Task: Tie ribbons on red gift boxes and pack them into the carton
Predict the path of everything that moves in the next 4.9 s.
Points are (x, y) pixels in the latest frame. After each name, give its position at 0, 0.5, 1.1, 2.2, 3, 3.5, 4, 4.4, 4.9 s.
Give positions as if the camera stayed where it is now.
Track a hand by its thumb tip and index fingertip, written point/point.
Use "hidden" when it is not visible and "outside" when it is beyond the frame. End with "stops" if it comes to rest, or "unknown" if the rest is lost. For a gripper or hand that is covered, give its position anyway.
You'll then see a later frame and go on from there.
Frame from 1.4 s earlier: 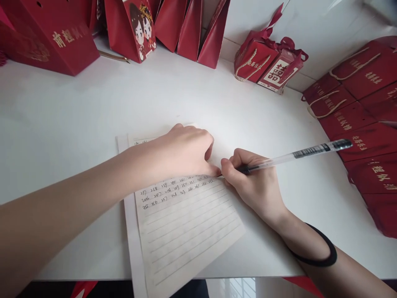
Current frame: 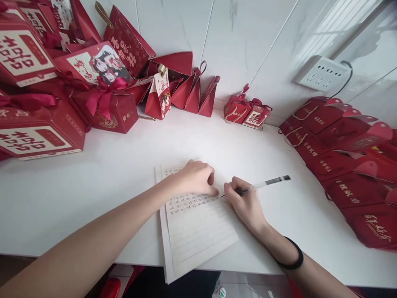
clear pen with black grip: (257, 185) (253, 184) (256, 185) (215, 185) stops
red triangular gift box with red ribbon loop: (194, 94) (194, 94) (194, 94) (194, 94) (194, 94) (194, 103) (197, 102) (199, 102) (245, 124)
left hand: (221, 195)/(210, 187) (222, 195)/(210, 187) (222, 196)/(209, 187) (207, 168)/(203, 173) (211, 168)/(203, 172) (210, 162)/(205, 169) (209, 163)/(203, 169) (210, 164)/(203, 170) (208, 154)/(205, 164)
right hand: (227, 182)/(239, 196) (224, 186)/(235, 197) (226, 187)/(238, 196) (184, 116)/(187, 113) (181, 83)/(184, 80) (190, 88)/(194, 88) (189, 87)/(193, 85) (193, 82)/(197, 81) (276, 110)/(280, 104)

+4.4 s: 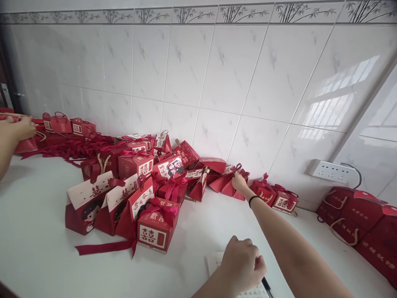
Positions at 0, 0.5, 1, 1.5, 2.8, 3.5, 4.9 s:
lined paper notebook: (239, 286) (239, 286) outside (230, 259) (215, 251) stops
red triangular gift box with red ribbon loop: (231, 185) (282, 215) (284, 238) (282, 242) (286, 267) stops
left hand: (258, 260)/(252, 267) (255, 247)/(254, 259) outside (239, 279)/(242, 280) (286, 236)/(277, 232) (295, 239)/(300, 242) (289, 239)/(301, 239)
right hand: (228, 174)/(230, 172) (306, 213)/(306, 206) (313, 238)/(306, 230) (311, 240)/(303, 235) (304, 251)/(299, 248) (301, 244)/(296, 247) (300, 248)/(295, 248)

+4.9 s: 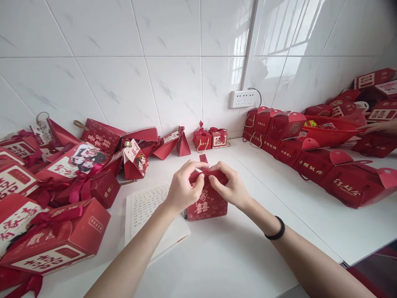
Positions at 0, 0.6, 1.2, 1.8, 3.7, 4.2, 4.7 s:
clear pen with black grip: hidden hidden hidden (189, 209) hidden (176, 249) (205, 216)
red triangular gift box with red ribbon loop: (207, 197) (207, 198) (205, 188) outside hidden hidden hidden
left hand: (201, 173)/(210, 168) (201, 175)/(208, 170) (193, 188)/(192, 184) outside unknown
right hand: (211, 175)/(209, 177) (212, 173)/(211, 178) (237, 155)/(227, 143) (195, 202)/(189, 206) unknown

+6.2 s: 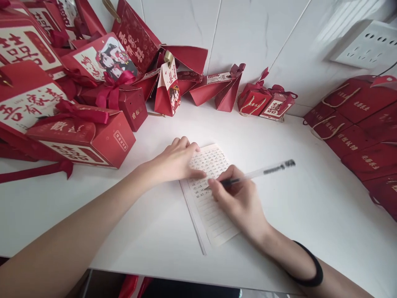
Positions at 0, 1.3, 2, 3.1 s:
clear pen with black grip: (251, 175) (244, 187) (251, 181) (234, 169)
left hand: (207, 176)/(200, 153) (200, 181)/(201, 155) (200, 182)/(202, 155) (195, 191)/(200, 157)
right hand: (210, 180)/(219, 189) (205, 189)/(221, 200) (210, 182)/(227, 195) (247, 150)/(234, 143)

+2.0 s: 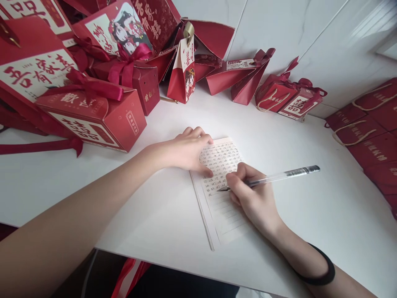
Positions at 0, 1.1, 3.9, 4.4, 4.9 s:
clear pen with black grip: (270, 179) (259, 175) stops
cartoon couple gift box with gold ribbon: (182, 72) (182, 72) (182, 72) (172, 77) (199, 102)
left hand: (212, 174)/(214, 146) (205, 182)/(212, 148) (212, 172)/(213, 152) (206, 145)/(209, 143) (207, 147)/(213, 145)
right hand: (224, 176)/(242, 191) (266, 146)/(251, 137) unknown

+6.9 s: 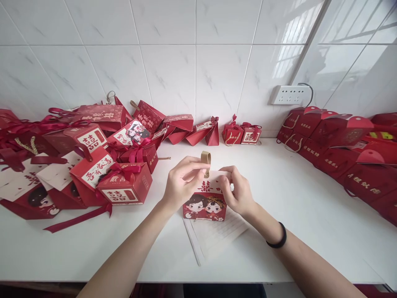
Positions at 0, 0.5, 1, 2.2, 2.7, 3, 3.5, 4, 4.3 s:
left hand: (204, 169)/(211, 168) (206, 171)/(211, 169) (204, 172)/(214, 161) (204, 174)/(214, 156) (205, 173)/(210, 169) (207, 175)/(216, 165) stops
right hand: (223, 177)/(219, 175) (219, 179)/(213, 171) (218, 179)/(211, 175) (217, 172)/(219, 165) (216, 173)/(219, 166) (216, 172)/(218, 168) (216, 172)/(217, 171) stops

